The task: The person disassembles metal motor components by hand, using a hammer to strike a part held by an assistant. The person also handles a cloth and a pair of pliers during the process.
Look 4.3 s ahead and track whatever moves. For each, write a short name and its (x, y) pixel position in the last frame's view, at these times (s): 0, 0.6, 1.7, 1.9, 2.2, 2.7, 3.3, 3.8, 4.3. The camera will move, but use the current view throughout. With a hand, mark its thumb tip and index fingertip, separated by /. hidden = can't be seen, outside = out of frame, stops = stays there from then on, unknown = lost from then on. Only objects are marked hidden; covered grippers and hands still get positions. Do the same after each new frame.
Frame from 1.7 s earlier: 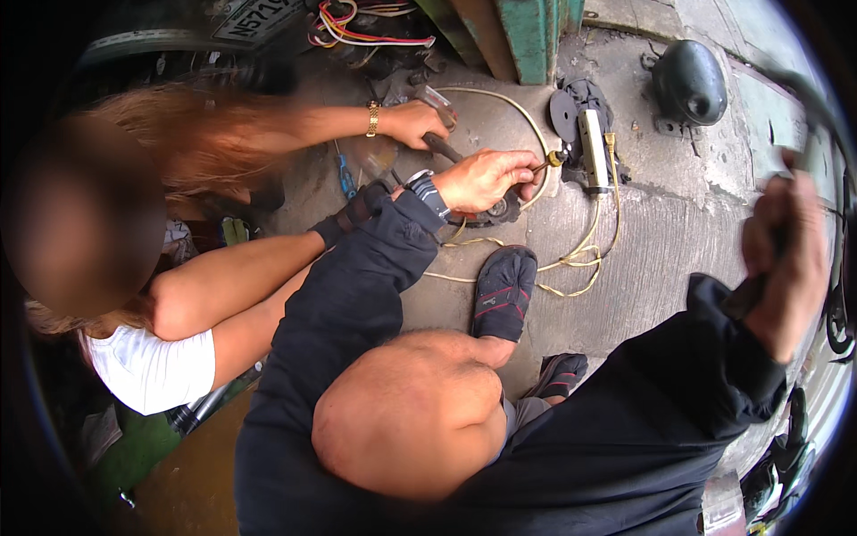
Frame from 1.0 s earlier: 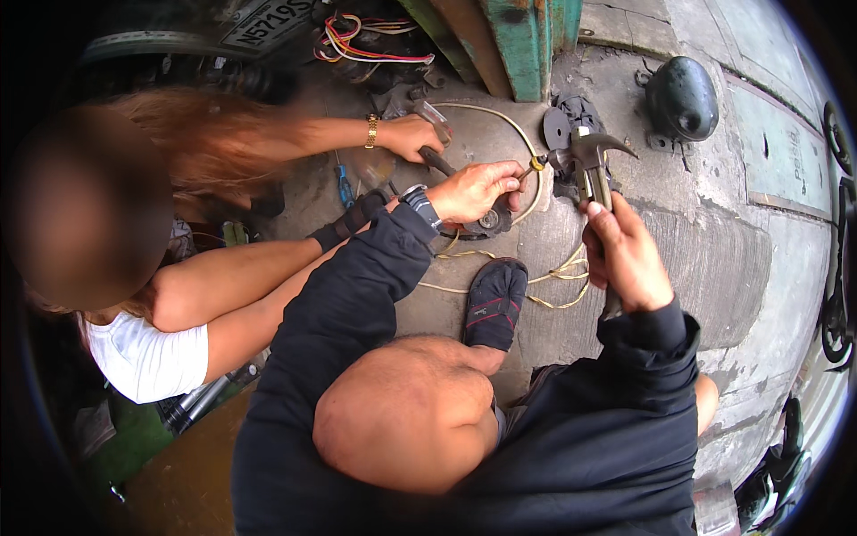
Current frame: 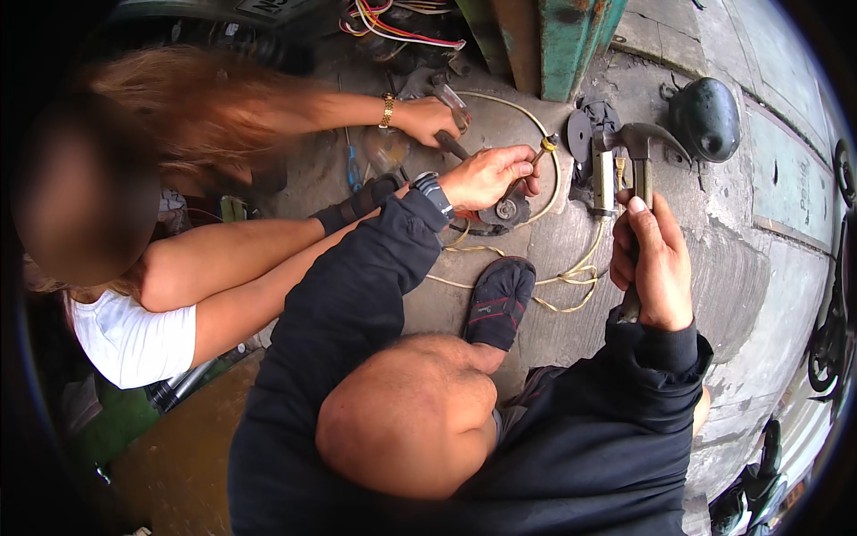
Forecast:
claw hammer: (641, 185) (606, 204) (828, 154) (632, 180) (674, 157) (689, 99) (638, 136) hidden (661, 131)
screwdriver with yellow and black handle stub: (532, 163) (535, 160) (559, 169) (532, 170) (527, 155) (533, 159) (533, 158) (559, 162) (539, 162)
left hand: (529, 167)/(535, 176) (529, 177)/(530, 185) (538, 175)/(539, 185) (536, 183)/(536, 191) (525, 160)/(532, 171) (529, 167)/(534, 179) (529, 163)/(537, 175) (542, 171)/(545, 184) (534, 169)/(538, 182)
right hand: (638, 199)/(621, 200) (622, 203)/(617, 221) (791, 163)/(756, 143) (646, 188)/(635, 201) (674, 176)/(657, 180) (669, 129)/(650, 141) (650, 148)/(626, 158) (756, 132)/(725, 121) (663, 150)/(643, 161)

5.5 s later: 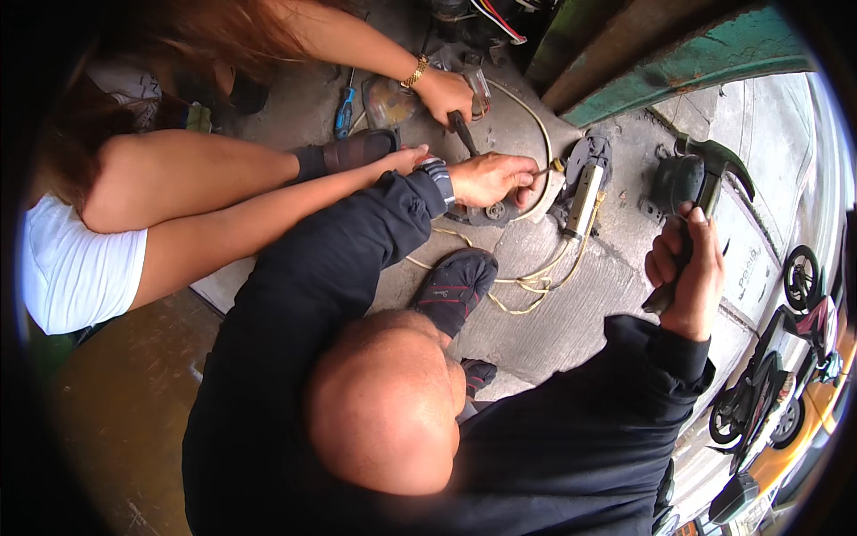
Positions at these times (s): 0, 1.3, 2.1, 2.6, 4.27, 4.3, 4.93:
claw hammer: (706, 198) (656, 198) (646, 167) (761, 164) (630, 34) (616, 38) (578, 56)
screwdriver with yellow and black handle stub: (538, 174) (533, 192) (530, 163) (534, 164) (505, 161) stops
left hand: (532, 181)/(530, 191) (526, 181)/(525, 190) (524, 171)/(526, 183) (526, 172)/(528, 185) (504, 158)/(515, 170) stops
right hand: (695, 217)/(676, 213) (676, 210)/(662, 215) (649, 186)/(622, 195) (750, 188)/(712, 178) (635, 45)/(615, 69) (624, 53)/(606, 79) (586, 68)/(577, 93)

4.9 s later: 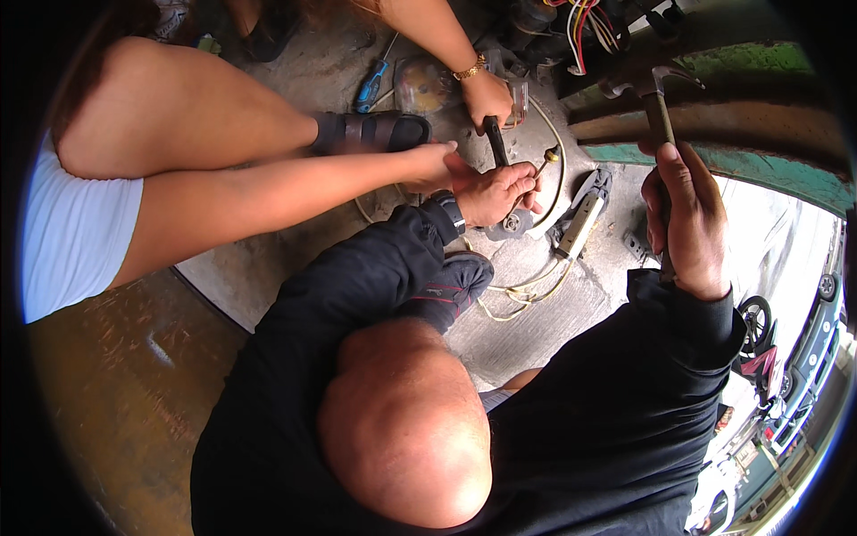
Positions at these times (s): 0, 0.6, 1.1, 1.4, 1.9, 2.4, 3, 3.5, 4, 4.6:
claw hammer: (660, 130) (656, 125) (608, 155) (611, 152) (628, 142) (644, 135) (623, 163) (630, 143) (730, 102) (625, 126)
right hand: (668, 146)/(644, 156) (667, 147)/(648, 153) (619, 168)/(610, 191) (627, 176)/(618, 163) (636, 165)/(628, 161) (650, 153)/(640, 149) (624, 147)/(623, 155) (639, 161)/(620, 171) (730, 117)/(699, 109) (619, 154)/(621, 161)

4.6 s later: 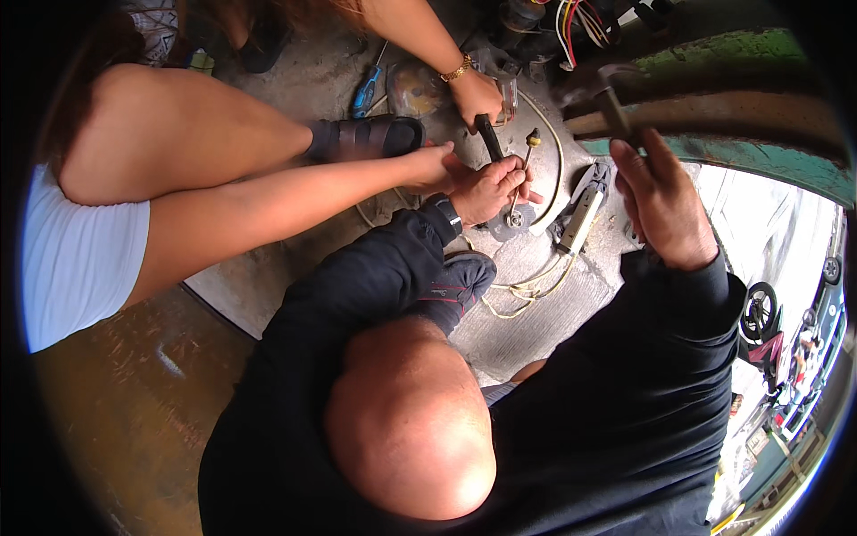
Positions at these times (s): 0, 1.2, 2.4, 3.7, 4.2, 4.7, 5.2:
claw hammer: (617, 123) (594, 105) (625, 169) (705, 47) (616, 83) (577, 117) (592, 149)
right hand: (612, 153)/(614, 158) (599, 134)/(604, 140) (634, 196)/(631, 192) (668, 92)/(663, 75) (617, 123)/(622, 106) (587, 156)/(594, 130) (605, 152)/(607, 159)

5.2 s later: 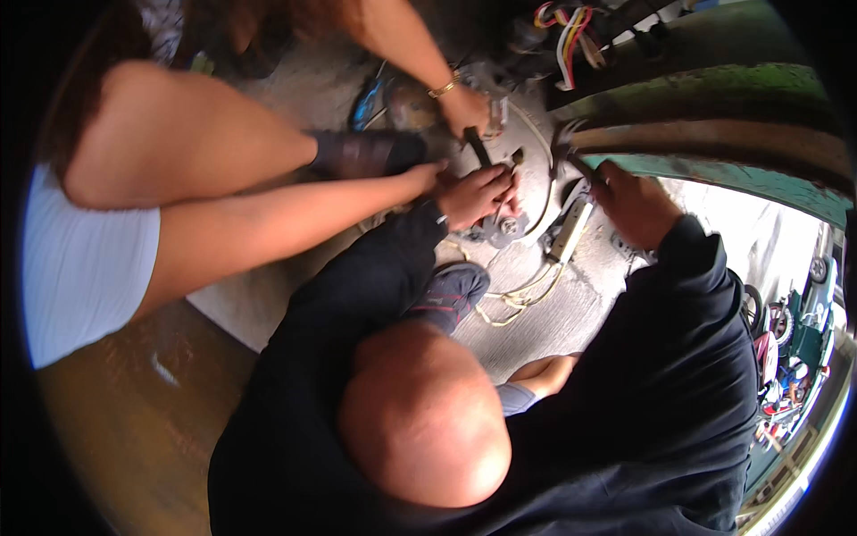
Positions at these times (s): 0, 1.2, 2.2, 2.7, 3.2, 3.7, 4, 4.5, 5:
claw hammer: (587, 167) (566, 129) (577, 145) (557, 129) (614, 91) (595, 181) (558, 272) (545, 287) (579, 235)
screwdriver with yellow and black handle stub: (509, 184) (509, 180) (511, 183) (501, 178) (507, 182) (501, 171) (506, 183) (489, 174) (498, 172)
left hand: (507, 179)/(514, 187) (509, 174)/(520, 180) (513, 178)/(521, 185) (514, 177)/(523, 185) (502, 177)/(512, 185) (505, 169)/(517, 175) (489, 203)/(509, 174) (480, 194)/(488, 173) (483, 190)/(488, 167)
right hand: (600, 172)/(601, 177) (579, 165)/(580, 149) (602, 175)/(602, 177) (594, 158)/(597, 157) (619, 129)/(610, 130) (603, 216)/(604, 206) (547, 296)/(553, 293) (547, 309)/(551, 305) (585, 257)/(584, 261)

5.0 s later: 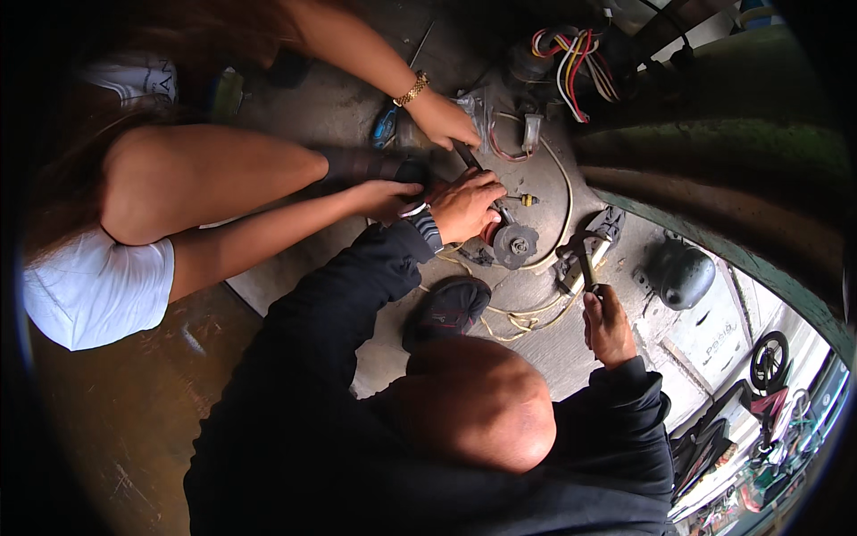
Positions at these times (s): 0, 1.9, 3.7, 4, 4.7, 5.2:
claw hammer: (588, 271) (586, 388) (551, 154) (534, 156) (550, 158) (562, 112)
screwdriver with yellow and black handle stub: (510, 198) (420, 216) (507, 199) stops
left hand: (493, 215)/(501, 192) (425, 217)/(429, 210) (506, 193)/(518, 191) (508, 202)/(519, 204) stops
right hand: (588, 296)/(590, 298) (604, 438)/(613, 398) (561, 182)/(558, 156) (551, 177)/(546, 158) (557, 181)/(551, 161) (563, 157)/(558, 122)

